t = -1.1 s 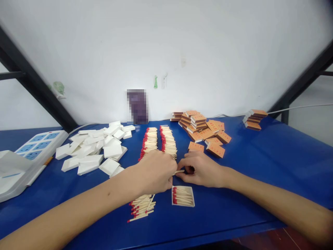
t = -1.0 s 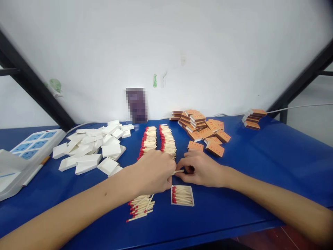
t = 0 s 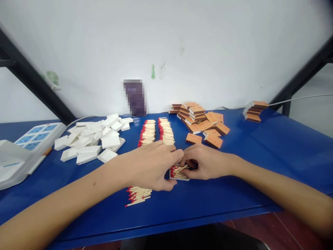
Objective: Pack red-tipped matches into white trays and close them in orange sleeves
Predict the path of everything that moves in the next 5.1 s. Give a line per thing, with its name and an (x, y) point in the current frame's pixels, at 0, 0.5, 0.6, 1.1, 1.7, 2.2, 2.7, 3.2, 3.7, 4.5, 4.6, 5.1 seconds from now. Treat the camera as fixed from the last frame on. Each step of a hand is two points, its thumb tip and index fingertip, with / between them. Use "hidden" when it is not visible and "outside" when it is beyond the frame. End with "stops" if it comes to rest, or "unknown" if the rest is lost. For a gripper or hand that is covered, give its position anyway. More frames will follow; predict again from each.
white tray with matches: (180, 174) (179, 170) (179, 170) (178, 169) (177, 171) (176, 172) (176, 172) (176, 172) (176, 172) (178, 178) (178, 181) (178, 181)
left hand: (174, 182)/(171, 169) (174, 179)/(168, 167) (175, 179)/(168, 166) (180, 179)/(165, 167) (171, 167)/(165, 172) (165, 137)/(157, 146) (150, 142)/(147, 148) (150, 144)/(148, 150) (152, 147)/(148, 153) (153, 146)/(148, 153) (154, 148)/(150, 154) (155, 150)/(150, 155)
right hand: (184, 173)/(187, 173) (188, 169)/(187, 172) (187, 169)/(187, 172) (182, 171)/(189, 175) (184, 181)/(185, 167) (178, 157)/(174, 155) (169, 156)/(169, 149) (168, 155)/(170, 152) (170, 160)/(172, 159) (172, 183)/(177, 174) (170, 171)/(175, 173) (171, 168)/(171, 163)

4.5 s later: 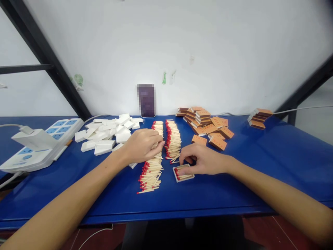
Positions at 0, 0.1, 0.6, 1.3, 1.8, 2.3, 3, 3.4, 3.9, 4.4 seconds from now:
white tray with matches: (184, 173) (183, 176) (183, 176) (183, 176) (183, 176) (184, 176) (183, 181) stops
small bunch of red-tipped matches: hidden hidden (175, 159) (175, 162) (176, 162) (176, 162) (177, 163) stops
left hand: (162, 142)/(157, 149) (164, 144)/(159, 150) (165, 145)/(159, 151) (167, 146)/(163, 151) (174, 159)/(171, 160) (186, 188)/(172, 173) (164, 164)/(163, 162) (164, 167)/(166, 165) (164, 168)/(165, 167) (164, 169)/(168, 168)
right hand: (178, 175)/(183, 169) (177, 164)/(181, 168) (177, 163)/(177, 160) (178, 163)/(179, 163) (180, 162)/(179, 162) (183, 162)/(182, 162) (185, 162)/(185, 163) (184, 162)/(184, 163) (186, 165)/(186, 166) (186, 165)/(186, 166)

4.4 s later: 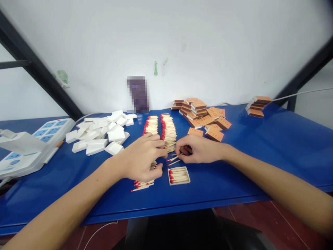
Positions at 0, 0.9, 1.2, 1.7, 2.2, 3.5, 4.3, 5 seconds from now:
left hand: (158, 165)/(163, 164) (159, 166)/(164, 164) (159, 166)/(165, 164) (160, 166)/(165, 166) (161, 167)/(165, 165) (159, 164)/(162, 162) (159, 165)/(164, 163) (170, 177)/(164, 162)
right hand: (182, 159)/(181, 160) (178, 161)/(178, 162) (176, 162)/(177, 163) (182, 154)/(181, 157) (175, 155)/(176, 158) (175, 156)/(176, 157) (174, 164)/(173, 159) (178, 160)/(179, 159)

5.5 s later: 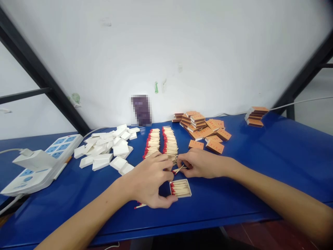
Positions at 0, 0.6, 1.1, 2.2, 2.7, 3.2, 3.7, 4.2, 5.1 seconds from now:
white tray with matches: (181, 188) (178, 182) (177, 181) (177, 181) (178, 181) (178, 180) (178, 181) (179, 180) (177, 173)
orange matchbox sleeve: (196, 145) (196, 145) (196, 145) (196, 145) (196, 145) (196, 145) (196, 145) (195, 153) (193, 171)
small bunch of red-tipped matches: (177, 170) (178, 166) (177, 177) (176, 180) (177, 180) (177, 179) hidden hidden hidden
left hand: (176, 199)/(168, 185) (174, 193)/(163, 183) (173, 192)/(160, 183) (174, 191)/(164, 179) (174, 191)/(166, 179) (174, 189)/(165, 180) (174, 189)/(165, 180) (175, 188)/(173, 176) (175, 182)/(175, 175)
right hand: (185, 172)/(185, 171) (183, 170)/(184, 169) (184, 182)/(182, 180) (180, 183)/(185, 184) (181, 181)/(184, 183) (184, 183)/(184, 185) (182, 177)/(183, 179) (190, 148)/(192, 149) (194, 181)/(185, 167)

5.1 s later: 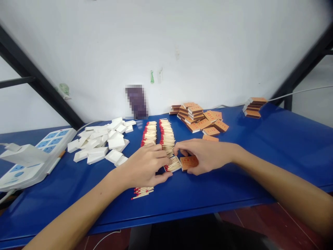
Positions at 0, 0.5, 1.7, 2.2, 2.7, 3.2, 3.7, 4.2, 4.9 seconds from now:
orange matchbox sleeve: (189, 162) (188, 161) (187, 162) (178, 164) (179, 163) (183, 150) (255, 101) (252, 111) (254, 111)
left hand: (171, 174)/(171, 167) (172, 174)/(176, 168) (172, 171)/(173, 168) (176, 179)/(176, 165) (171, 169)/(170, 165) (168, 162)/(176, 158) (164, 157)/(175, 157) (123, 131)/(125, 125) (129, 141)/(130, 141)
right hand: (190, 172)/(181, 159) (190, 171)/(181, 158) (187, 174)/(181, 159) (178, 175)/(175, 163) (179, 174)/(176, 163) (183, 158)/(180, 150) (251, 106)/(257, 104) (248, 115)/(252, 109) (243, 105)/(242, 103)

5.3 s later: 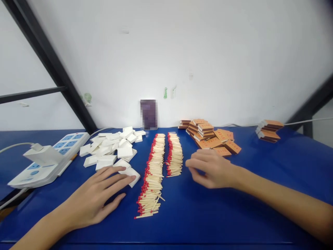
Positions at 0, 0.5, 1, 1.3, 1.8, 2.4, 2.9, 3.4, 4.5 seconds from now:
white cardboard tray: (131, 176) (129, 197) (194, 224) stops
pair of red-tipped matches: hidden hidden (161, 197) (161, 197) (161, 197) (163, 198) (172, 192) (173, 194) (188, 218)
left hand: (120, 192)/(135, 179) (122, 213)/(137, 213) (154, 214)/(163, 209) (153, 212)/(149, 208) (152, 210)/(149, 208) (148, 208)/(150, 197) (148, 202)/(148, 201) (147, 212)/(148, 219) (133, 222)/(137, 226)
right hand: (192, 168)/(189, 171) (172, 199)/(171, 196) (170, 199)/(171, 196) (167, 209)/(170, 198) (164, 210)/(166, 196) (171, 200)/(172, 201) (184, 198)/(185, 197) (185, 197)/(187, 198) (202, 217)/(204, 219)

